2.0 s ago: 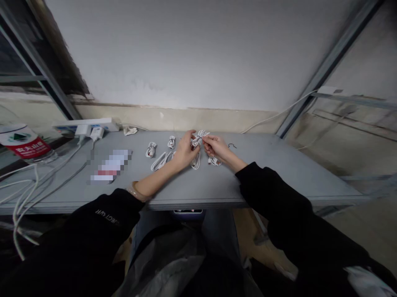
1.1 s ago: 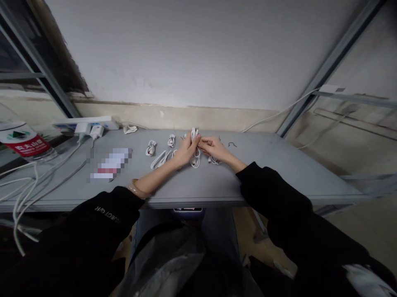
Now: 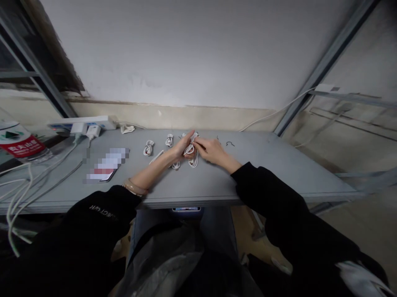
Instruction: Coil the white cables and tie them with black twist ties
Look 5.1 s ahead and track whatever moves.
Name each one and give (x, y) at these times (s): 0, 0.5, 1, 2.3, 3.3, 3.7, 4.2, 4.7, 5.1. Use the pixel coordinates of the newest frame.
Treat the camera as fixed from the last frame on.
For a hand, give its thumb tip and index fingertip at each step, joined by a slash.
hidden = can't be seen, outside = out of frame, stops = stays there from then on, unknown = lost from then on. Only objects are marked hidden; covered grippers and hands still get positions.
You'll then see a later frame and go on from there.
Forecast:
coiled white cable: (191, 145) (193, 139) (200, 138) (207, 139) stops
left hand: (196, 129)/(194, 146) (196, 142)/(198, 136) (198, 142)/(197, 134) (184, 142)/(177, 140) (160, 102)/(159, 98) (159, 104)/(156, 100) (158, 103)/(155, 100) (159, 101)/(157, 100) (170, 122)/(169, 125)
right hand: (193, 145)/(194, 149) (195, 140)/(198, 143) (203, 140)/(199, 127) (206, 138)/(209, 144) (129, 185)/(131, 178) (114, 206)/(101, 213) (108, 223)/(96, 236) (135, 171)/(124, 167) (137, 202)/(140, 206)

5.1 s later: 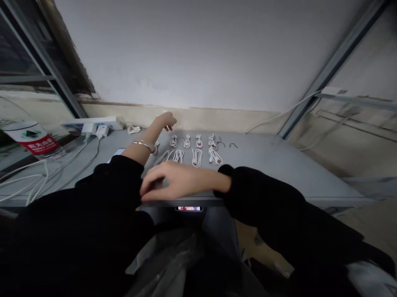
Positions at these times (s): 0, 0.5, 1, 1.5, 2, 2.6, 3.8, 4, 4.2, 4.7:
coiled white cable: (163, 158) (163, 158) (163, 156) (217, 136) (217, 145) (227, 135) (207, 130) (207, 136) (204, 133) (199, 130)
left hand: (175, 123)/(174, 126) (173, 166)/(161, 164) (164, 158)/(158, 157) (212, 143)/(215, 137) (212, 147)/(216, 140) (219, 130)/(222, 129) (208, 133)/(203, 141) (205, 141)/(202, 145) (202, 141)/(201, 141) (202, 136)/(200, 139)
right hand: (145, 198)/(147, 202) (214, 132)/(212, 134) (219, 132)/(219, 135) (211, 145)/(213, 130) (210, 144)/(212, 141) (226, 129)/(224, 131) (223, 136)/(225, 139) (214, 143)/(217, 147) (213, 150)/(217, 151) (215, 132)/(220, 140)

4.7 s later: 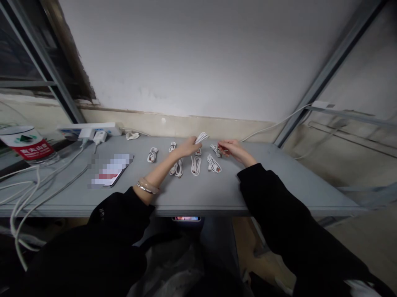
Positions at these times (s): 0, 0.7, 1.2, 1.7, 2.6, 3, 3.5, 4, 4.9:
coiled white cable: (200, 139) (194, 140) (193, 144) (189, 144) (203, 147) (202, 147) (207, 151) (206, 150) (209, 146)
left hand: (201, 144)/(199, 147) (199, 145)/(195, 149) (201, 148)/(198, 152) (199, 146)/(195, 151) (203, 144)/(203, 156) (204, 138)/(200, 154) (211, 144)/(201, 157) (208, 155)/(204, 143) (201, 150)/(207, 146)
right hand: (214, 141)/(219, 148) (217, 150)/(218, 151) (211, 149)/(213, 146) (202, 152)/(198, 152) (204, 149)/(207, 154) (201, 150)/(202, 154) (201, 154)/(202, 152) (205, 147)/(209, 155) (204, 149)/(207, 152)

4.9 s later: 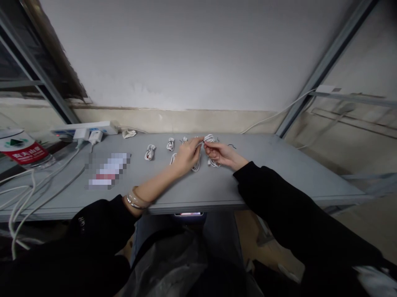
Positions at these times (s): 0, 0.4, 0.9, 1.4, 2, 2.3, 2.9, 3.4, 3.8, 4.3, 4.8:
coiled white cable: (207, 140) (205, 139) (205, 142) (206, 141) (204, 142) (193, 137) (159, 143) (163, 160) (164, 161) (168, 162) (170, 160)
black twist tie: (203, 142) hidden hidden hidden (200, 144) (193, 138) (159, 143) hidden hidden hidden (170, 159)
left hand: (199, 145)/(205, 140) (199, 146)/(203, 138) (198, 149)/(206, 142) (200, 148)/(207, 141) (198, 146)/(205, 139) (193, 140)/(193, 133) (166, 145)/(166, 137) (170, 162)/(163, 156) (170, 162)/(165, 153) (176, 162)/(170, 154) (175, 152)/(170, 145)
right hand: (202, 143)/(205, 146) (201, 141)/(204, 146) (205, 145)/(205, 150) (208, 149)/(203, 146) (205, 150)/(201, 147) (205, 145)/(201, 143) (209, 143)/(207, 143) stops

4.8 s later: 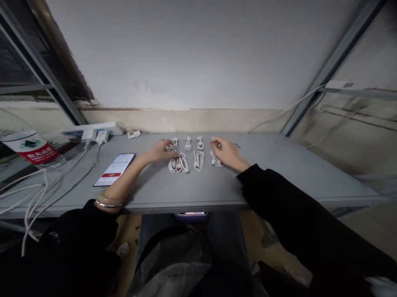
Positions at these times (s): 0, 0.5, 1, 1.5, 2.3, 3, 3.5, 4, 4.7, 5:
coiled white cable: (183, 163) (184, 158) (189, 151) (222, 140) (210, 155) (209, 156) (209, 153) (201, 139) (205, 146) (203, 143)
black twist tie: (237, 145) (237, 145) (237, 145) (237, 145) (237, 145) (237, 145) (237, 145) (234, 145) (218, 135) (211, 141)
left hand: (179, 152)/(174, 145) (185, 168)/(192, 169) (184, 155)/(187, 157) (210, 157)/(216, 159) (208, 158)/(214, 148) (204, 160)/(205, 160) (210, 152)/(205, 152) (202, 140)/(201, 149) (210, 149)/(206, 156) (212, 145)/(209, 152)
right hand: (213, 145)/(210, 146) (209, 147)/(208, 148) (202, 151)/(201, 152) (229, 124)/(215, 128) (199, 157)/(202, 152) (201, 154)/(203, 155) (211, 135)/(216, 149) (236, 146)/(236, 147) (220, 131)/(218, 130) (214, 139)/(211, 141)

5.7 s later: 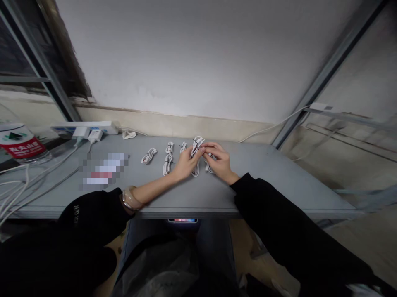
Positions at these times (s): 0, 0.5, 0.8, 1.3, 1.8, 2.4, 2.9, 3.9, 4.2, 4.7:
left hand: (205, 147)/(200, 155) (202, 146)/(200, 156) (205, 152)/(204, 154) (200, 156)/(199, 153) (206, 156)/(205, 152) (203, 154)/(201, 149) (200, 151)/(204, 149) (197, 154)/(201, 148) (196, 153)/(202, 148) (192, 156)/(197, 148)

